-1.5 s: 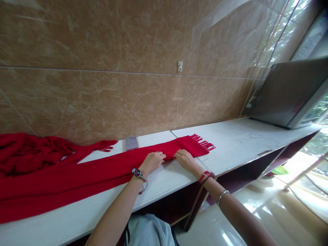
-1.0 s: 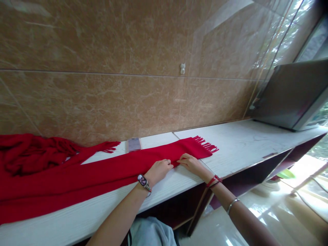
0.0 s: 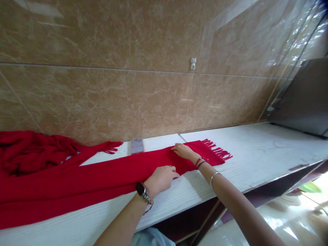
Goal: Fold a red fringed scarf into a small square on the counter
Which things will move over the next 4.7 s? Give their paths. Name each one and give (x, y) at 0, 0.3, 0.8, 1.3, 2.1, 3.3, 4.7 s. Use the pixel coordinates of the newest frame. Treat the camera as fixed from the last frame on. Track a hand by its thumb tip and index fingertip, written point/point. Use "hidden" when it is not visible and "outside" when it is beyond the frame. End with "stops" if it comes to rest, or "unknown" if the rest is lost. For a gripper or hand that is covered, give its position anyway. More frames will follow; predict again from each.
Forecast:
left hand: (171, 177)/(180, 178) (172, 176)/(181, 178) (172, 177)/(183, 177) (171, 182)/(183, 179) (172, 178)/(182, 174) (175, 176)/(182, 171) unknown
right hand: (175, 150)/(171, 150) (172, 157)/(168, 159) (173, 153)/(168, 153) (173, 151)/(168, 150) (170, 147)/(166, 146) (194, 171)/(185, 170) (188, 159)/(183, 154)

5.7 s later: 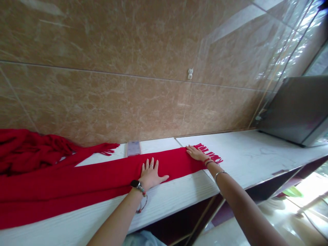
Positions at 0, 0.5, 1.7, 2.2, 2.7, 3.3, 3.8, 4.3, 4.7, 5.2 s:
red fringed scarf: (106, 180) (106, 179) (100, 182) (96, 182) (96, 181) (102, 178) stops
right hand: (188, 153)/(184, 151) (174, 155)/(172, 148) (168, 160)/(165, 154) (169, 161)/(165, 155) (147, 168)/(142, 168) (149, 170)/(143, 169) (149, 171)/(143, 169) (149, 170)/(144, 168) (151, 180)/(143, 173) (153, 182)/(143, 175)

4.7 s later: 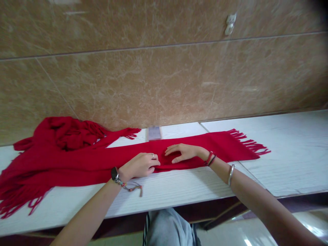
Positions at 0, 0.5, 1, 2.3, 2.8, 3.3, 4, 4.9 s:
left hand: (155, 166)/(159, 168) (158, 173)/(164, 168) (155, 161)/(162, 161) (159, 159)/(160, 158) (159, 158)/(160, 158) (166, 166)/(168, 166) (166, 167)/(173, 164) (172, 161)/(173, 160)
right hand: (173, 164)/(164, 157) (174, 166)/(164, 158) (174, 170)/(163, 154) (185, 157)/(179, 153) (184, 158)/(181, 157) (185, 164)/(184, 166) (188, 164)/(183, 163) (191, 156)/(189, 157)

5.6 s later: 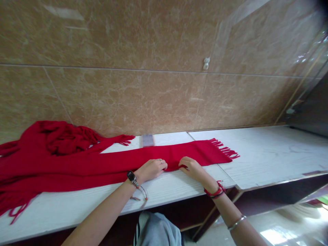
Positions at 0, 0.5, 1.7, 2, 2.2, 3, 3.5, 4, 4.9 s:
left hand: (165, 170)/(165, 171) (167, 175)/(168, 174) (165, 178)/(168, 178) (164, 178)/(169, 177) (164, 177)/(169, 177) (169, 172)/(172, 173) (173, 178)/(174, 172) (170, 170)/(172, 161) (165, 168)/(166, 158)
right hand: (181, 166)/(178, 168) (175, 167)/(173, 170) (171, 160)/(165, 163) (175, 152)/(168, 151) (174, 150)/(168, 152) (175, 150)/(168, 151) (171, 151)/(166, 146) (171, 150)/(168, 144) (204, 145)/(200, 143)

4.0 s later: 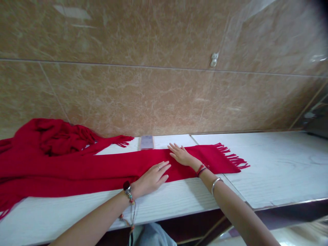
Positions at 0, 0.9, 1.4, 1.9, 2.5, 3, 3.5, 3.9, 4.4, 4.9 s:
left hand: (168, 178)/(171, 167) (163, 175)/(164, 164) (163, 175)/(165, 164) (165, 179)/(170, 168) (158, 174)/(169, 170) (161, 171)/(164, 173) (162, 176)/(167, 178) (164, 177)/(166, 177) (164, 178)/(166, 179) (166, 178)/(166, 180)
right hand: (171, 155)/(168, 147) (207, 150)/(204, 147) (193, 159)/(189, 150) (189, 178)/(182, 168) (182, 177)/(176, 169) (185, 173)/(184, 175) (183, 177)/(180, 176) (181, 175)/(181, 179) (189, 177)/(186, 178) (191, 176)/(188, 179)

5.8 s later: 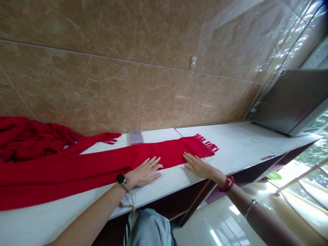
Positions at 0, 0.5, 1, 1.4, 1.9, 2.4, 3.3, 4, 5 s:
left hand: (161, 175)/(163, 168) (157, 170)/(160, 167) (158, 167)/(160, 165) (160, 167)/(162, 168) (163, 180)/(166, 169) stops
right hand: (184, 166)/(180, 157) (172, 166)/(166, 162) (170, 161)/(169, 164) (171, 162)/(169, 165) (172, 162)/(167, 161) (181, 160)/(176, 154) (156, 153)/(151, 148) (179, 144)/(176, 139) (181, 142)/(178, 139)

